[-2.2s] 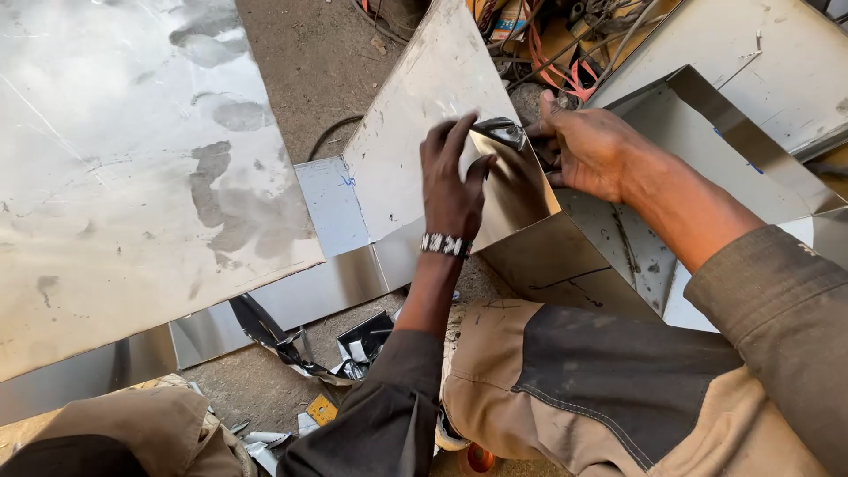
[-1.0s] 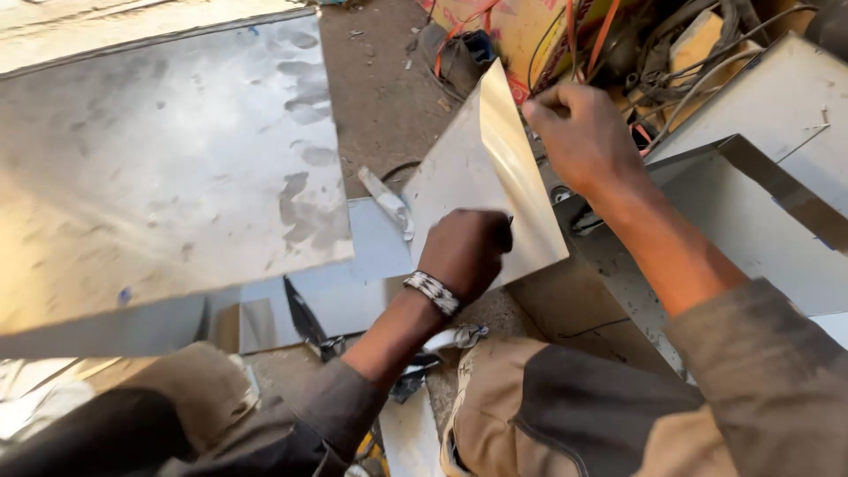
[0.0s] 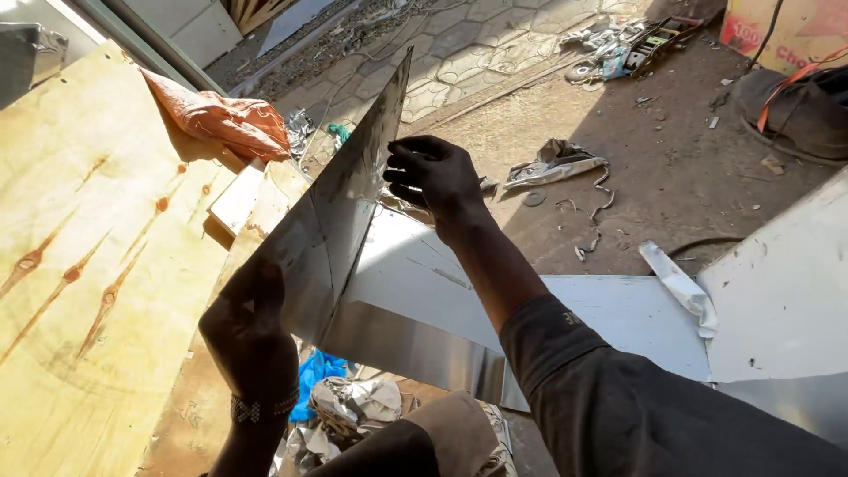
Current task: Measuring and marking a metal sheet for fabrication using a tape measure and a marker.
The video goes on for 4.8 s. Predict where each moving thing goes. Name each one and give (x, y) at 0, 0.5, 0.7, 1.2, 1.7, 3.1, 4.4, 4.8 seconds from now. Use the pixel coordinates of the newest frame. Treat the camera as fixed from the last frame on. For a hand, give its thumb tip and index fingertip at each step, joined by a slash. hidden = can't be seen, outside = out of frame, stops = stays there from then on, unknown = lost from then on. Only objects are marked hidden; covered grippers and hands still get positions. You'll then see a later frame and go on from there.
folded steel sheet with smudged panel and white film lining: (450, 298) (427, 265) (431, 268) (480, 305) (496, 317) (502, 309) (503, 298) (493, 299)
torn black film scrap: hidden hidden hidden hidden (364, 189) (369, 187) (497, 260) (497, 260)
left hand: (273, 265)/(271, 240) (276, 276)/(284, 259) (284, 272)/(296, 258) (291, 262)/(291, 231) (307, 246)/(329, 247) (306, 261)/(313, 298) (337, 309)/(331, 296) (340, 327)/(321, 306)
right hand: (394, 149)/(390, 149) (421, 92)/(428, 93) (418, 98)/(422, 102) (317, 297)/(316, 308) (348, 179)/(360, 177) (388, 188)/(394, 182) (482, 71)/(483, 58) (480, 74)/(473, 69)

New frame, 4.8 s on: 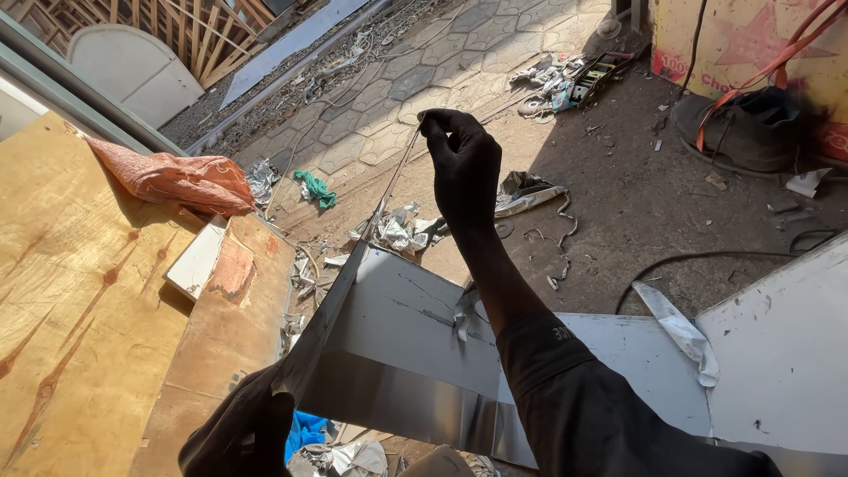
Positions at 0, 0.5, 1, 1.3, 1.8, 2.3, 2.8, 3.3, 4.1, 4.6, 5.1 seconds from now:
folded steel sheet with smudged panel and white film lining: (464, 351) (458, 349) (453, 348) (457, 350) (494, 368) (525, 353) (519, 360) (511, 354) (505, 364) (496, 359) (532, 396)
long thin strip of protective film: hidden hidden (425, 127) (459, 168) (556, 145) (609, 179) (552, 174) (743, 113) outside outside outside
left hand: (301, 402)/(279, 380) (299, 389)/(289, 362) (305, 398)/(301, 363) (365, 442)/(343, 368) (477, 464)/(495, 423) outside/(553, 445) (549, 476)/(556, 451) (532, 449)/(553, 427) (581, 462)/(601, 415) (591, 413)/(571, 368) (496, 309)/(486, 308)
right hand: (426, 122)/(418, 117) (426, 118)/(421, 114) (426, 125)/(426, 117) (481, 169)/(473, 163) (535, 138)/(541, 129) (616, 184)/(616, 177) (578, 151)/(593, 160) (704, 92)/(717, 101) outside outside outside/(832, 311)

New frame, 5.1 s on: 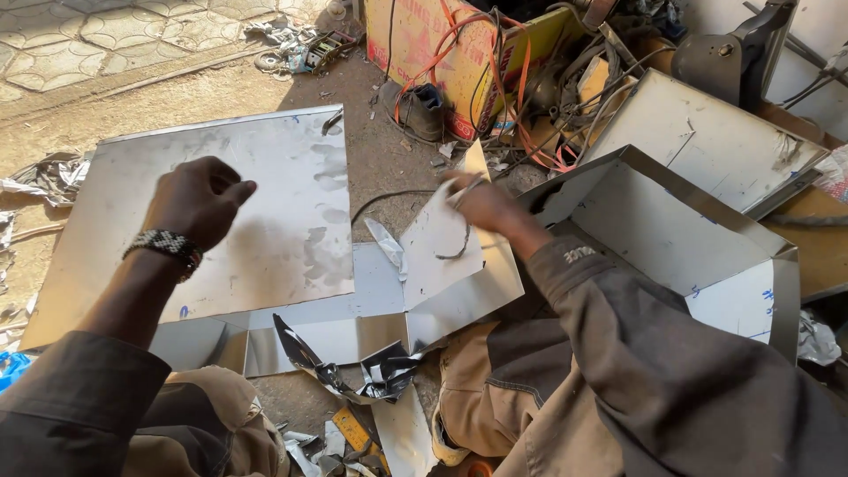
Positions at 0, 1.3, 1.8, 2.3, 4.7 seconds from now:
folded steel sheet with smudged panel and white film lining: (285, 252) (281, 252) (327, 225) (638, 91) (822, 227)
left hand: (251, 186)/(242, 190) (150, 322)/(128, 283) unknown
right hand: (461, 202)/(437, 184) (450, 218)/(472, 211) (505, 139)/(514, 133) outside outside

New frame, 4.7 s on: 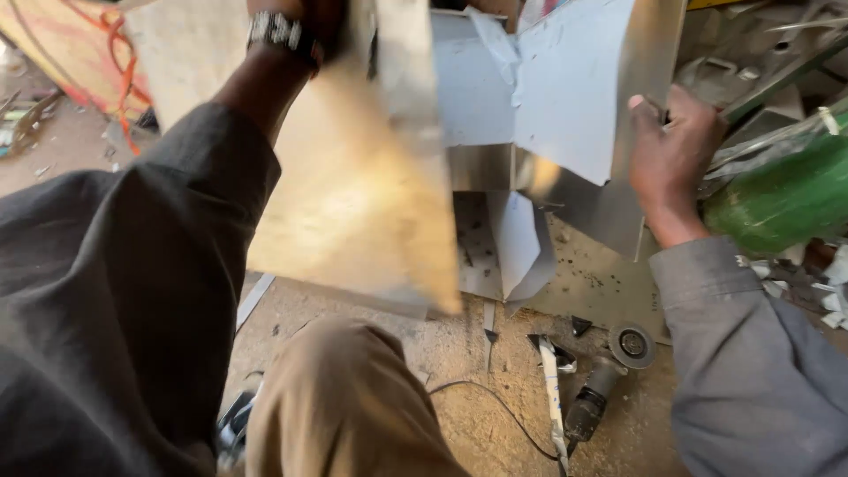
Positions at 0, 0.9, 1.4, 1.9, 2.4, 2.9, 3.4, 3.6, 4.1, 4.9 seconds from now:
folded steel sheet with smudged panel and white film lining: (444, 139) (450, 147) (406, 173) (406, 166) (395, 167) (400, 158) (380, 178) (379, 190) (353, 196) (390, 181)
folded steel box shell with blue markings: (484, 258) (484, 258) (484, 258) (484, 258) (375, 273) (276, 263) (217, 242) (237, 240) (255, 250) (249, 210)
right hand: (634, 95)/(658, 133) (618, 159)/(626, 181) (484, 127)/(544, 80) (473, 64)/(477, 56) (491, 43)/(527, 35) (491, 37)/(499, 48) (428, 67)/(436, 81) (390, 120)/(395, 123) (357, 213)/(376, 223) (517, 177)/(551, 193)

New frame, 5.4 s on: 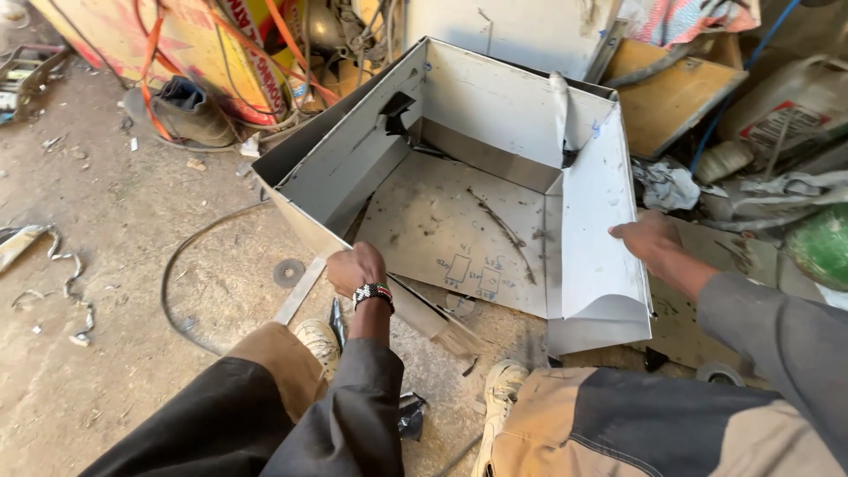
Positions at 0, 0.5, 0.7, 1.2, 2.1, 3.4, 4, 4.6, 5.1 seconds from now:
folded steel sheet with smudged panel and white film lining: (470, 179) (415, 184) (383, 176) (401, 175) (399, 205) (237, 220) (200, 222) stops
folded steel box shell with blue markings: (311, 212) (237, 196) (210, 205) (224, 210) (326, 288) (154, 311) (94, 398) stops
left hand: (361, 257)/(366, 262) (297, 271)/(296, 267) (288, 272)/(284, 271) (319, 238)/(260, 239) (250, 185)/(199, 148) (29, 245)/(30, 237) (448, 17)/(446, 21) (549, 165)/(537, 167) (562, 118)/(559, 122)
right hand: (612, 229)/(641, 223) (560, 209)/(571, 203) (538, 193)/(543, 185) (552, 169)/(563, 175) (537, 195)/(569, 212) (396, 189)/(408, 194) (617, 254)/(592, 257) outside (781, 326)/(751, 294)

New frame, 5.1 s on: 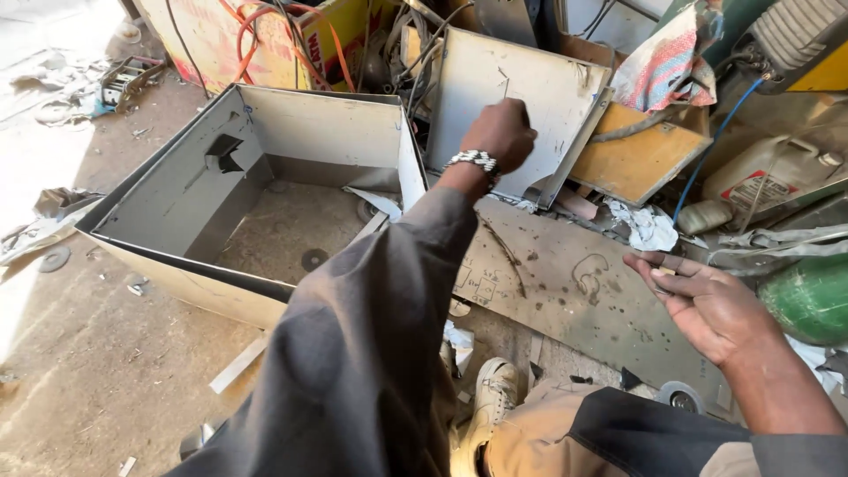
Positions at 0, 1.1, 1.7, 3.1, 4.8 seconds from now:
left hand: (530, 133)/(530, 136) outside outside outside unknown
right hand: (659, 278)/(646, 261) outside outside unknown

